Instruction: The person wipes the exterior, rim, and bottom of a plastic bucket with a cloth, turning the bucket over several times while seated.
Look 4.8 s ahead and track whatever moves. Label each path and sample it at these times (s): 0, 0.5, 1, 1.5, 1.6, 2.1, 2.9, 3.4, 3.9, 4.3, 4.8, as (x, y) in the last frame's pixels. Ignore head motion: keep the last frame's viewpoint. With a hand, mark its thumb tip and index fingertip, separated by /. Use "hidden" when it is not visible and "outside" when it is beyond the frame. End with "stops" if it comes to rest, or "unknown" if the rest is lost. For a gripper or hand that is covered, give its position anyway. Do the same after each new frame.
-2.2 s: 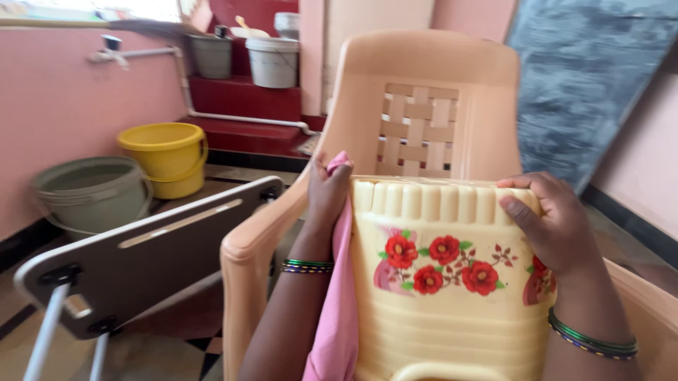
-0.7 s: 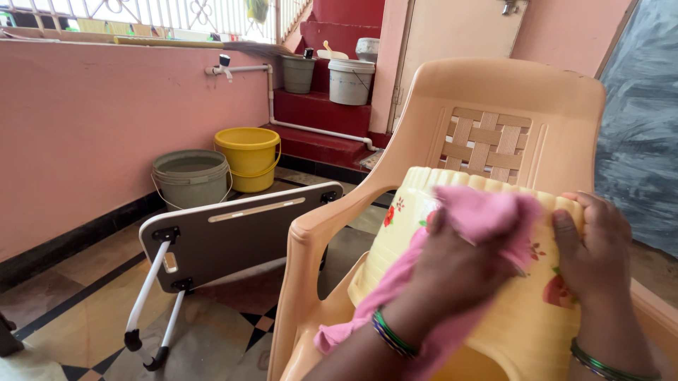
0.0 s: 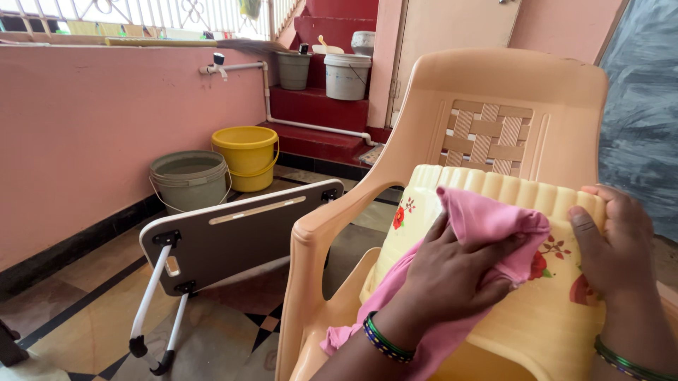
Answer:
cream plastic bucket-like stool with red flowers: (493, 280) (494, 277) (488, 274) (495, 279) (495, 279) (485, 272) (481, 266) (491, 267) (485, 259) (474, 247) (473, 240)
pink cloth: (466, 249) (391, 294) (455, 280) (404, 285) (408, 285) (453, 272) (462, 280) (423, 280) (433, 278) (487, 297) (485, 289)
left hand: (506, 282)/(522, 233) (402, 209)/(401, 194) (535, 312)/(551, 257) (418, 209)/(400, 185) (414, 212)/(400, 189) (526, 306)/(547, 260) (550, 334)/(568, 271) (446, 219)/(424, 181) (453, 219)/(425, 183) (519, 290)/(518, 220) (474, 261)/(492, 199)
right hand: (572, 212)/(589, 201) (573, 212)/(587, 202) (573, 211)/(587, 203) (568, 211)/(584, 202) (571, 210)/(585, 202) (568, 214)/(584, 202) (568, 207)/(584, 189) (562, 202)/(595, 187) (531, 215)/(558, 196) (528, 212)/(536, 193) (507, 239)/(509, 210)

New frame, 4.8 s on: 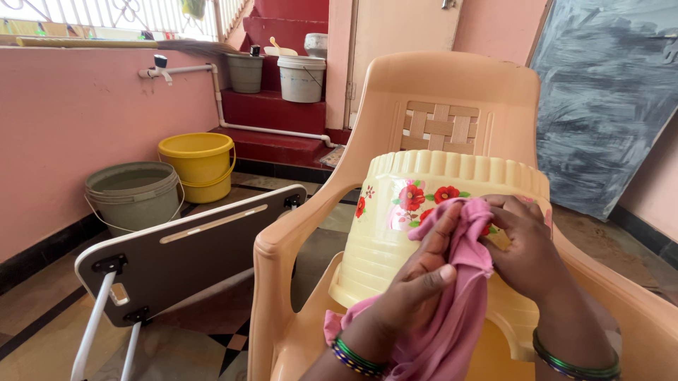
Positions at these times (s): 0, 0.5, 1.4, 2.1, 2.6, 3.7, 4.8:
cream plastic bucket-like stool with red flowers: (440, 246) (438, 236) (421, 231) (419, 230) (417, 229) (415, 226) (427, 228)
pink cloth: (453, 294) (468, 281) (499, 289) (479, 294) (470, 292) (445, 302) (420, 330)
left hand: (442, 269)/(454, 202) (430, 261)/(429, 207) (429, 271)/(421, 212) (432, 273)/(401, 201) (429, 272)/(400, 202) (419, 250)/(392, 200) (408, 254)/(403, 209)
right hand: (471, 239)/(470, 210) (523, 204)/(508, 192) (483, 181)/(491, 164) (462, 175)/(469, 151) (435, 184)/(441, 151) (413, 212)/(409, 181) (424, 287)/(406, 280)

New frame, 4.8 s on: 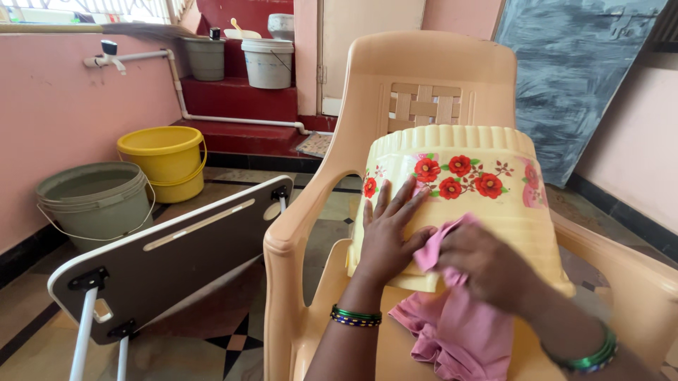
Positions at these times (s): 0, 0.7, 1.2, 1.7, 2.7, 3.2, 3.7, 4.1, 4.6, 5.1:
pink cloth: (461, 307) (452, 307) (478, 313) (608, 258) (513, 215) (530, 232) (512, 245) (542, 260) (508, 243) (504, 250)
right hand: (458, 265)/(440, 260) (443, 269)/(429, 260) (522, 261)/(505, 246) (660, 146)/(662, 126) (450, 173)/(443, 139) (483, 137)/(489, 119) (455, 237)/(433, 215) (501, 153)/(496, 127) (452, 198)/(449, 176) (430, 202)/(420, 177)

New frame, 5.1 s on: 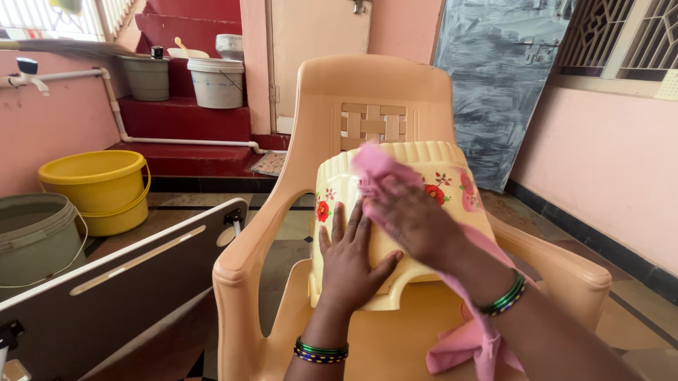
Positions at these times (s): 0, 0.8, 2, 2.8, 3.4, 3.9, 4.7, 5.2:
cream plastic bucket-like stool with red flowers: (400, 222) (388, 218) (416, 221) (414, 220) (415, 225) (407, 232) (409, 226) (410, 227)
pink cloth: (450, 265) (474, 277) (472, 298) (561, 237) (502, 283) (480, 276) (459, 312) (468, 335)
left hand: (400, 255)/(368, 204) (323, 232)/(320, 223) (347, 269)/(365, 215) (359, 246)/(382, 217) (358, 256)/(369, 211) (354, 254)/(376, 216) (353, 250)/(355, 207) (345, 250)/(353, 211)
right hand: (380, 222)/(369, 198) (443, 178)/(445, 155) (461, 251)/(444, 238) (619, 181)/(604, 171) (439, 187)/(444, 152) (414, 204)/(407, 185) (393, 265)/(377, 245) (442, 319)/(421, 319)

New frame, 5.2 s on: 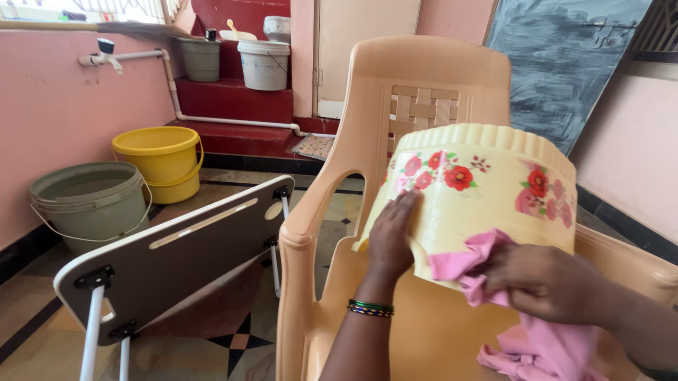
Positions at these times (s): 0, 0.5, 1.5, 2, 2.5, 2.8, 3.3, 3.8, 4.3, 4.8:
pink cloth: (530, 312) (504, 314) (537, 246) (527, 256) (529, 280) (524, 260) (527, 276) (530, 262) (515, 273) (524, 264)
left hand: (403, 225)/(414, 188) (433, 231)/(421, 195) (410, 225)/(432, 190) stops
right hand: (502, 296)/(480, 294) (465, 290)/(453, 289) (499, 145)/(495, 130) (476, 178)/(466, 177) (465, 233)/(456, 229) (481, 180)/(471, 175) (461, 223)/(453, 219) (516, 135)/(510, 123) (467, 218)/(452, 206) (472, 181)/(462, 168)

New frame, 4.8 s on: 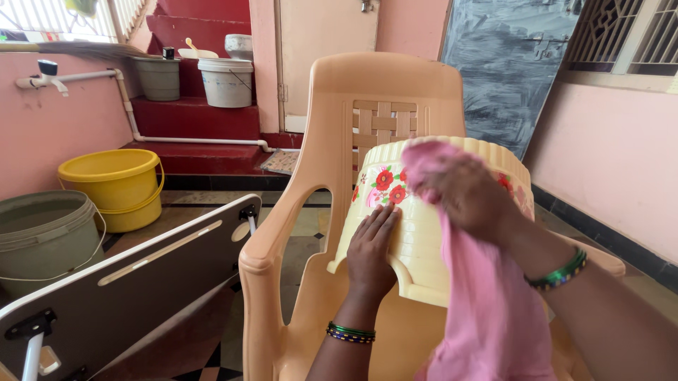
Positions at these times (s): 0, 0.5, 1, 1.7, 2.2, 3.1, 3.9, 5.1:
cream plastic bucket-like stool with red flowers: (434, 220) (446, 214) (445, 208) (436, 210) (441, 237) (444, 243) (437, 235) (441, 228)
pink cloth: (485, 275) (498, 288) (504, 292) (487, 310) (479, 318) (485, 296) (462, 278) (447, 281)
left hand: (379, 244)/(397, 209) (374, 255)/(392, 212) (358, 249)/(357, 213) (409, 266)/(411, 217) (368, 223)/(347, 204) (396, 230)/(358, 197) (389, 226)/(354, 198) (395, 230)/(366, 197)
right hand: (430, 195)/(420, 183) (452, 209)/(434, 202) (483, 215)/(463, 200) (468, 264)/(447, 262) (480, 309)/(463, 309) (464, 181)/(451, 183) (440, 175)/(439, 162) (448, 210)/(432, 181)

